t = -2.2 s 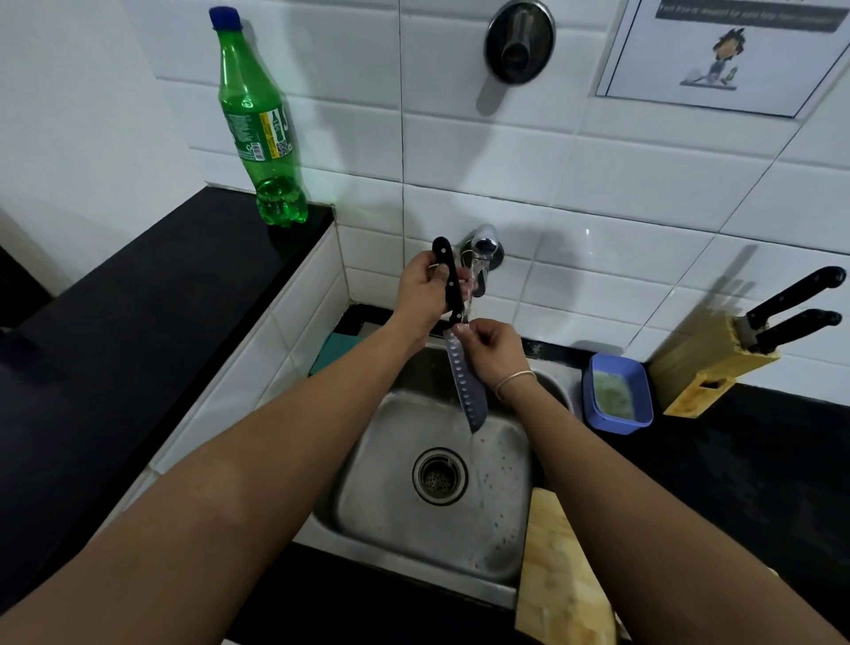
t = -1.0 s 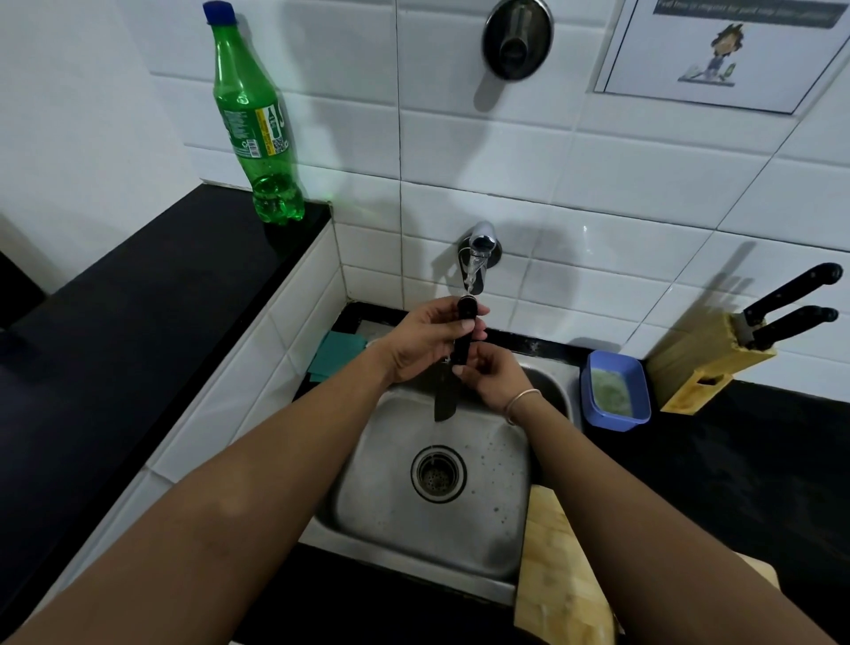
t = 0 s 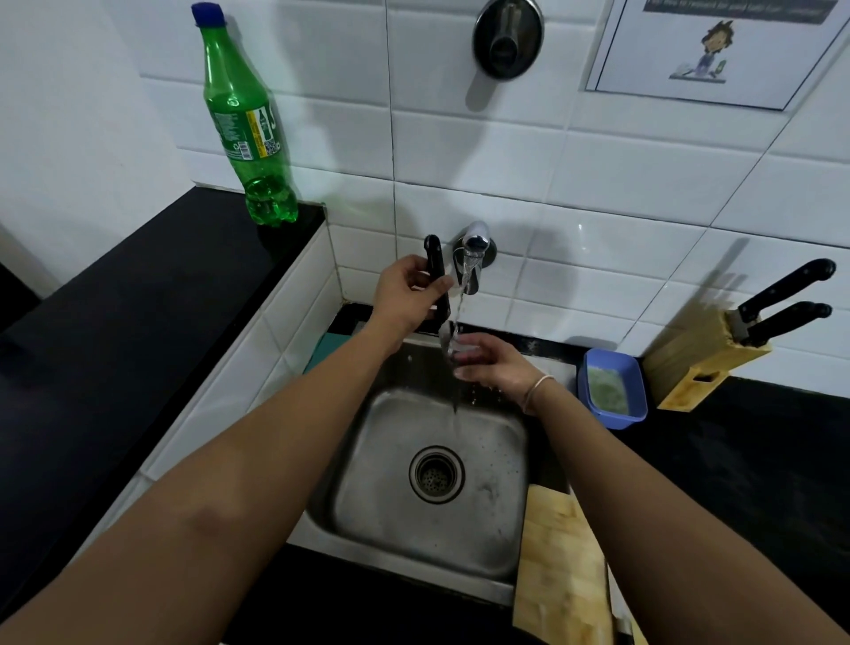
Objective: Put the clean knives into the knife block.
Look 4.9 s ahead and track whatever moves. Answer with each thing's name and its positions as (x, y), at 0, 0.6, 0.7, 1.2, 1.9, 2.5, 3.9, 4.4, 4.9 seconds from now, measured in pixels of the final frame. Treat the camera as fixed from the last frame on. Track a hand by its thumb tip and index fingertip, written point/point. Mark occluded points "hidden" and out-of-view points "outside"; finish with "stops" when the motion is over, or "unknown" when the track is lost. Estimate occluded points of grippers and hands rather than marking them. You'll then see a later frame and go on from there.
wide santoku knife with black handle: (445, 326) (448, 310) (448, 311) (471, 360) (455, 334) (471, 303) outside outside outside
left hand: (450, 279)/(437, 276) (442, 237)/(426, 253) (442, 239)/(428, 254) (476, 320)/(469, 311) (454, 279)/(442, 281) (492, 312)/(488, 300) (758, 402)/(767, 348) (756, 374)/(732, 327) (749, 359)/(728, 312)
right hand: (451, 377)/(452, 349) (447, 308)/(465, 330) (449, 305)/(469, 331) (466, 403)/(470, 399) (449, 348)/(462, 359) (477, 328)/(477, 300) outside outside outside

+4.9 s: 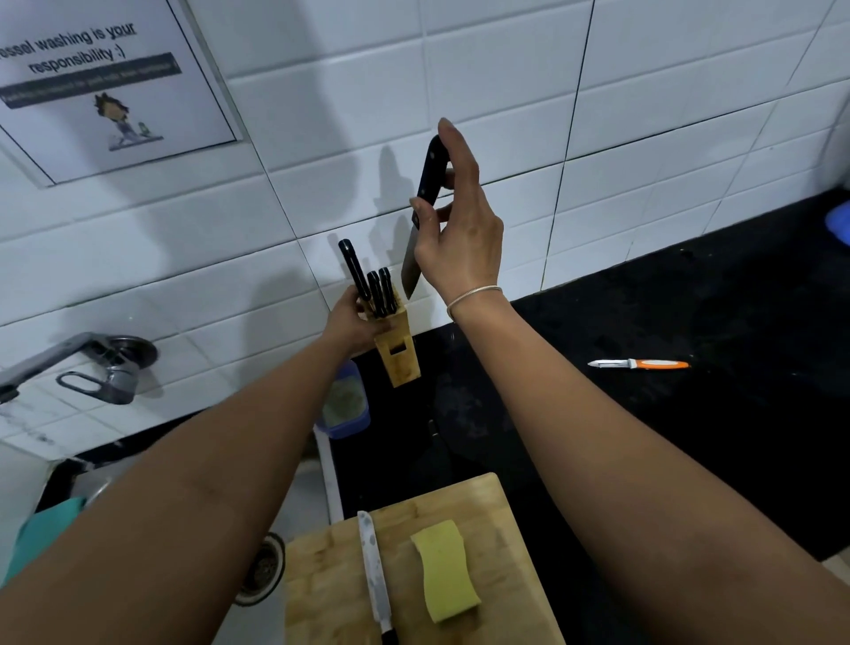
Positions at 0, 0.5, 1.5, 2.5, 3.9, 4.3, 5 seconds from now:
wide santoku knife with black handle: (421, 219) (406, 217) (388, 204) (386, 257) stops
narrow knife with black handle: (377, 588) (377, 588) (377, 588) (377, 588) (171, 530) (156, 513) (130, 474)
left hand: (395, 324)/(371, 292) (393, 326)/(372, 289) (394, 327)/(370, 288) (336, 413)/(334, 403) (141, 558)/(128, 544) (120, 473)/(113, 481) (63, 423)/(74, 430)
right hand: (422, 195)/(452, 129) (411, 198)/(437, 120) (384, 199)/(391, 139) (382, 448)/(380, 452) (169, 525)/(173, 529) (144, 494)/(137, 496) (95, 472)/(117, 485)

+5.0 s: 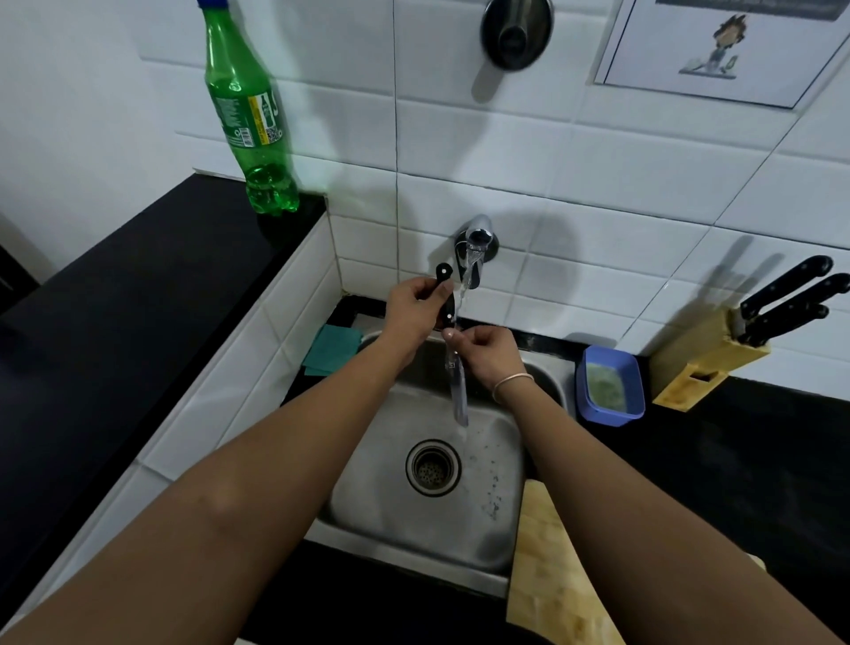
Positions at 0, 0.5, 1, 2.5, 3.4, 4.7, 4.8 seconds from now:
narrow knife with black handle: (453, 348) (449, 347) (445, 325) (457, 352) (440, 328) (450, 341) (446, 326)
left hand: (449, 283)/(449, 292) (447, 282)/(444, 297) (449, 266)/(436, 276) (459, 341)/(477, 320) (439, 266)/(417, 275) (451, 281)/(441, 286) (441, 268)/(430, 276)
right hand: (445, 333)/(457, 354) (442, 370)/(462, 375) (447, 351)/(462, 358) (449, 362)/(459, 365) (450, 373)/(464, 385) (444, 334)/(448, 337) (444, 345)/(454, 356)

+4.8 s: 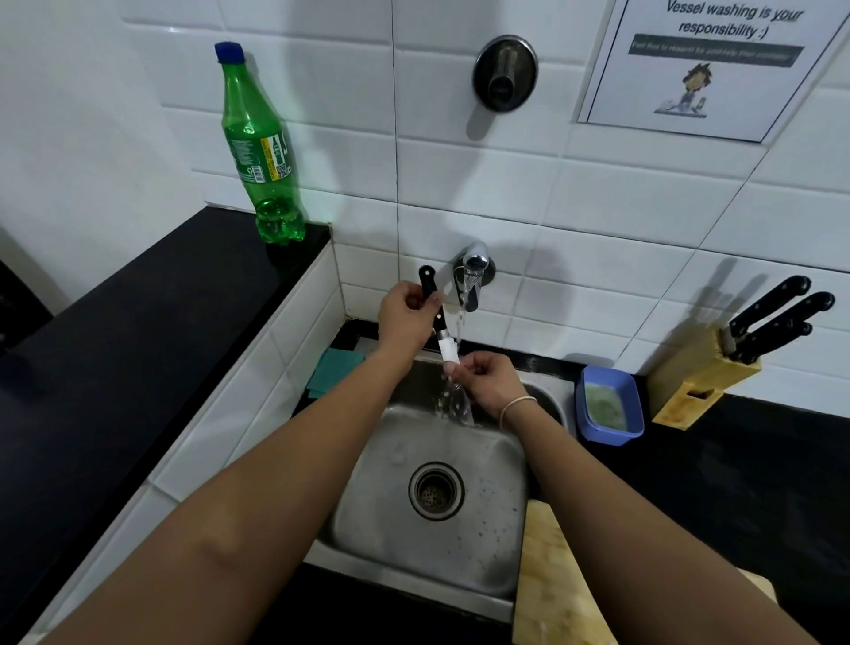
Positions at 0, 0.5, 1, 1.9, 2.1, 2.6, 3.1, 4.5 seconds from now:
narrow knife with black handle: (446, 347) (455, 360) (444, 357) (569, 406) (677, 432) (781, 413) (775, 368) (742, 388)
wooden cutting board: (566, 585) (566, 585) (566, 585) (566, 585) (566, 585) (566, 585) (566, 585) outside
left hand: (440, 292)/(430, 299) (460, 321)/(446, 316) (466, 341)/(452, 330) (578, 383)/(574, 389) (665, 400)/(680, 406) (733, 398)/(746, 362) (690, 382)/(713, 351) (552, 567)/(514, 532)
right hand: (444, 366)/(455, 376) (449, 374)/(463, 358) (460, 347)/(447, 333) (588, 382)/(601, 353) (711, 409)/(758, 373) (813, 397)/outside (811, 358)/(841, 327) (666, 605)/(741, 606)

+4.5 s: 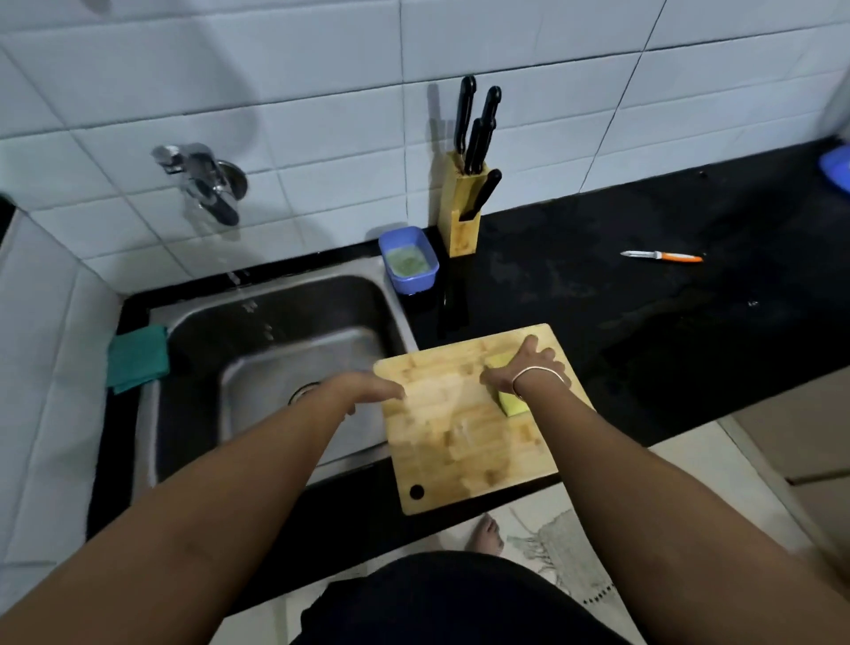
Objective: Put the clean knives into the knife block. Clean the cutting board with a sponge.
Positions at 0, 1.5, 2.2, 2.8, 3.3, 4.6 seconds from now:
wooden cutting board: (475, 416) (255, 333) (272, 326) (283, 316) (294, 314) (262, 362)
yellow and green sponge: (507, 383) (303, 243) (322, 223) (343, 220) (358, 214) (313, 304)
left hand: (404, 399)/(374, 395) (199, 263)/(202, 271) (245, 259)/(232, 269) (262, 252)/(233, 266) (267, 250)/(237, 253) (213, 322)/(177, 359)
right hand: (485, 375)/(530, 348) (294, 249)/(295, 245) (311, 213)/(304, 224) (343, 205)/(328, 206) (352, 202)/(337, 205) (297, 300)/(291, 318)

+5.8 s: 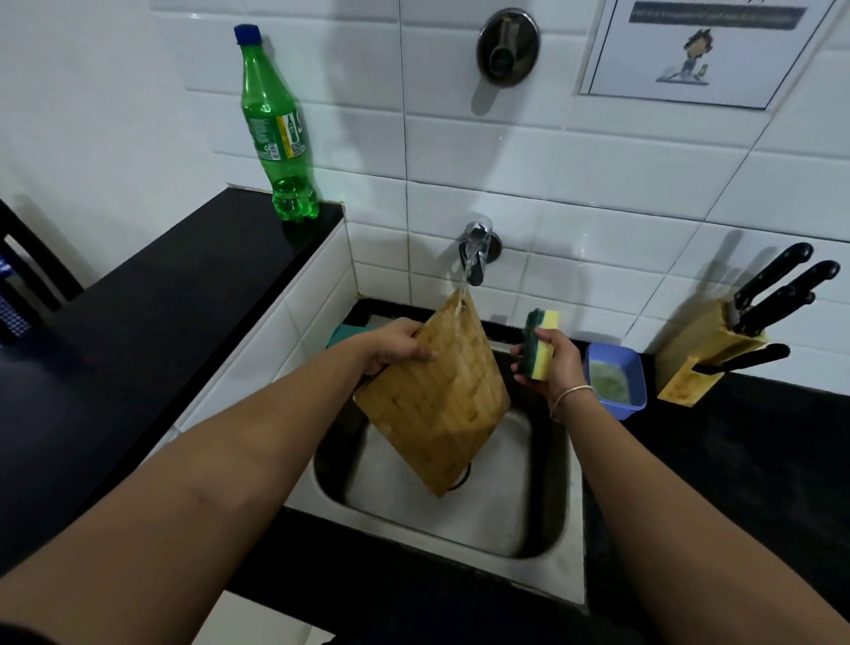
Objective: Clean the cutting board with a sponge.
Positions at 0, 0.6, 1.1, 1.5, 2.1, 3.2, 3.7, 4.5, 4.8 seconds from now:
wooden cutting board: (436, 392) (422, 398) (427, 402) (429, 398) (432, 408) (436, 423) (440, 420) (430, 396) (438, 409)
yellow and green sponge: (539, 343) (507, 337) (475, 379) (476, 371) (503, 354) (455, 421) (452, 450) (428, 433) (445, 443)
left hand: (439, 356)/(438, 346) (427, 364)/(432, 354) (439, 373)/(451, 366) (460, 275)/(470, 246) (457, 382)/(449, 386) (435, 362)/(441, 375) (441, 363)/(447, 379) (418, 363)/(422, 375) (427, 363)/(427, 375)
right hand: (534, 332)/(521, 340) (493, 338)/(495, 329) (478, 391)/(469, 356) (476, 383)/(470, 339) (489, 359)/(500, 347) (457, 408)/(460, 411) (459, 433)/(462, 446) (426, 421)/(438, 435) (443, 429)/(449, 439)

